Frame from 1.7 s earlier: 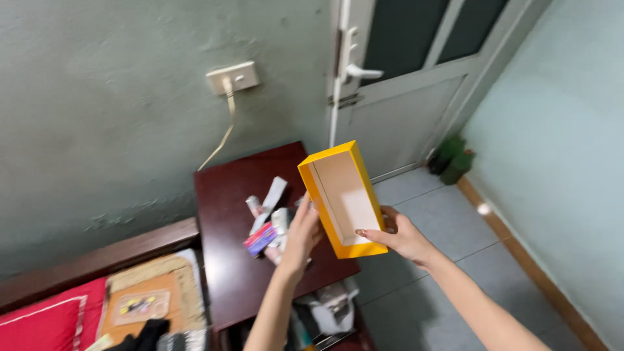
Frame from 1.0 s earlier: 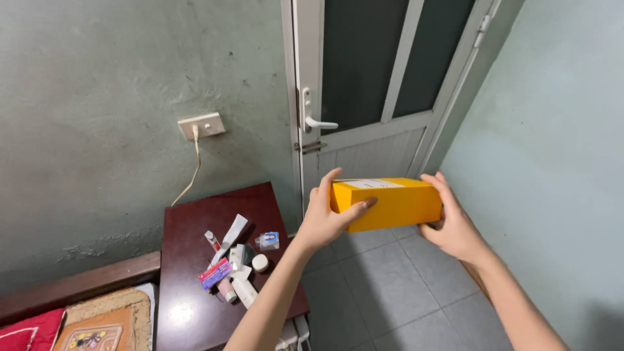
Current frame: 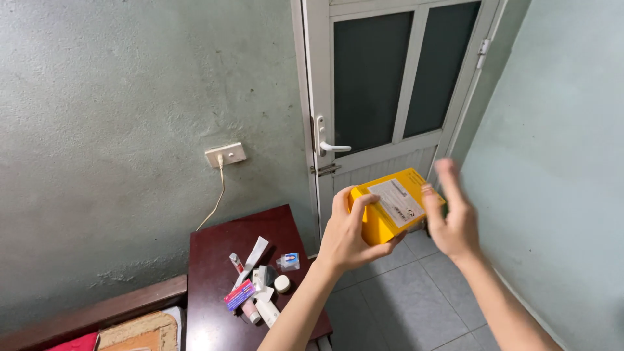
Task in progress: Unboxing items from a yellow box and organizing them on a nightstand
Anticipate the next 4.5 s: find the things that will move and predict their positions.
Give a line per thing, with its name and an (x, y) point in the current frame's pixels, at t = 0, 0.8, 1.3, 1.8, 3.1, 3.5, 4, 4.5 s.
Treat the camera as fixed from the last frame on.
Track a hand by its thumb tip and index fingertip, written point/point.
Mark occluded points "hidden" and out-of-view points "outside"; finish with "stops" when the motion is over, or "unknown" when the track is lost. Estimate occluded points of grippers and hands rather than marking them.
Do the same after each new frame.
yellow cardboard box: (394, 205) (416, 212) (411, 204) (414, 218) (409, 226) (409, 230) (404, 209) (402, 207)
left hand: (398, 241)/(375, 198) (337, 184)/(347, 151) (336, 181)/(358, 172) (334, 182)/(358, 189) (352, 199)/(364, 207) (352, 198)/(363, 211) (378, 199)/(358, 201) (371, 197)/(352, 197)
right hand: (427, 192)/(439, 163) (457, 184)/(448, 181) (450, 191)/(443, 190) (452, 194)/(441, 204) (434, 197)/(442, 206) (437, 198)/(442, 209) (486, 189)/(477, 186) (471, 188)/(450, 181)

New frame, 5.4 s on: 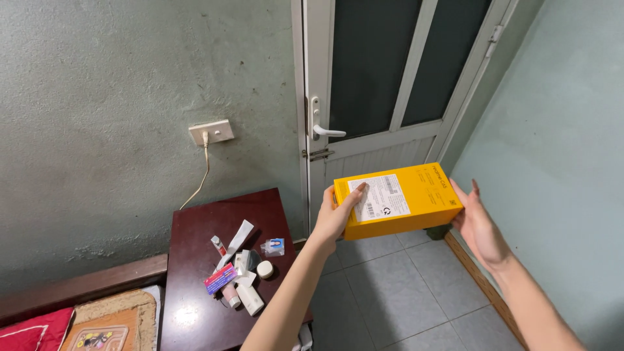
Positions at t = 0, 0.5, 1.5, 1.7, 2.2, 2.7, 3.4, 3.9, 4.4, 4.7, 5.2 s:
yellow cardboard box: (397, 201) (397, 201) (400, 196) (390, 210) (406, 207) (407, 216) (413, 217) (417, 217) (417, 197) (416, 217) (440, 220)
left hand: (360, 191)/(344, 185) (362, 191)/(345, 184) (312, 191)/(344, 185) (317, 191)/(351, 186) (316, 186)/(353, 179) (361, 181)/(351, 186) (380, 199)/(359, 197) (372, 200)/(356, 201) (362, 185)/(358, 195) (382, 200)/(359, 189) (368, 182)/(368, 178)
right hand: (474, 191)/(452, 181) (483, 191)/(469, 180) (454, 210)/(425, 224) (440, 219)/(420, 226) (457, 214)/(435, 221) (449, 218)/(443, 211) (485, 212)/(458, 204) (489, 209)/(463, 200) (494, 208)/(459, 199) (488, 206)/(454, 205) (469, 212)/(458, 207)

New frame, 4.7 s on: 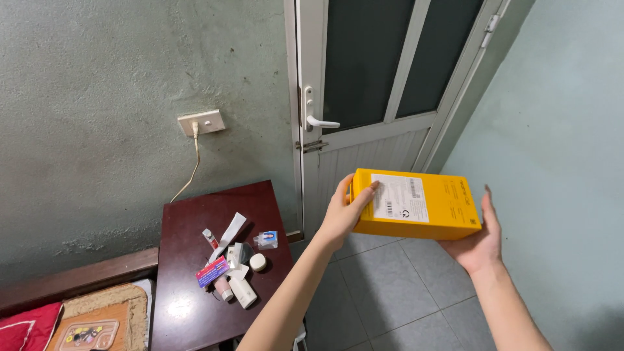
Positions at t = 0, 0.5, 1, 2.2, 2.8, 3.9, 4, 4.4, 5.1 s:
yellow cardboard box: (414, 204) (438, 206) (412, 227) (367, 227) (286, 242) (177, 311) stops
left hand: (383, 185)/(358, 175) (369, 166)/(368, 164) (348, 183)/(361, 192) (322, 207)/(329, 209) (238, 212)/(242, 214) (172, 335)/(168, 322) (169, 338)/(165, 323) (159, 324)/(161, 325) (174, 323)/(180, 319)
right hand: (486, 192)/(452, 192) (467, 198)/(457, 194) (443, 203)/(448, 219) (452, 204)/(423, 179) (335, 228)/(313, 247) (203, 305)/(218, 300) (215, 302)/(223, 301) (224, 279)/(226, 272) (225, 288)/(225, 262)

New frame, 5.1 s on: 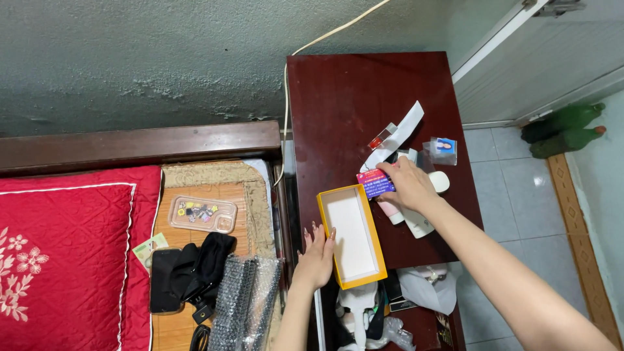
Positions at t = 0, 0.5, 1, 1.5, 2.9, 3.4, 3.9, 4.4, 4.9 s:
purple and red printed card: (377, 182) (378, 185) (345, 206) (341, 211) stops
clear plastic sleeve: hidden hidden (415, 163) (415, 163) (415, 163) (414, 165) (411, 181) (380, 197) (381, 190)
left hand: (331, 237)/(321, 225) (329, 232)/(321, 225) (327, 234)/(320, 223) (366, 259)/(364, 226) (354, 224)/(353, 197) (353, 226)/(362, 200) (384, 213)/(371, 194) (350, 219)/(351, 215) (338, 224)/(340, 220)
right hand: (379, 200)/(379, 165) (360, 201)/(384, 175) (328, 215)/(356, 184) (377, 214)/(383, 217) (417, 190)/(415, 192) (415, 177)/(424, 176) (433, 187)/(429, 186) (400, 193)/(398, 200) (388, 189)/(391, 197)

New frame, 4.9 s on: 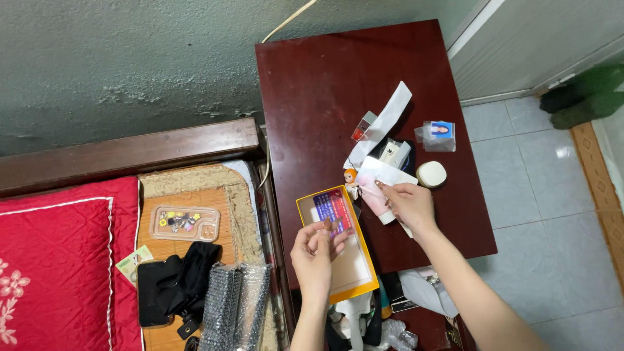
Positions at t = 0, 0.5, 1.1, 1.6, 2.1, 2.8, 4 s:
clear plastic sleeve: (371, 189) (370, 207) (390, 220) (393, 220) (364, 224) (322, 227) (324, 216)
left hand: (323, 231)/(326, 226) (350, 224)/(352, 222) (372, 227)/(376, 218) (380, 226)/(377, 226) (348, 234)/(352, 233) (305, 255)/(294, 234) (314, 253)/(302, 233)
right hand: (380, 186)/(385, 195) (392, 214)/(393, 221) (406, 230)/(413, 234) (407, 230)/(414, 232) (379, 235)/(377, 231) (324, 242)/(324, 245) (337, 218)/(335, 216)

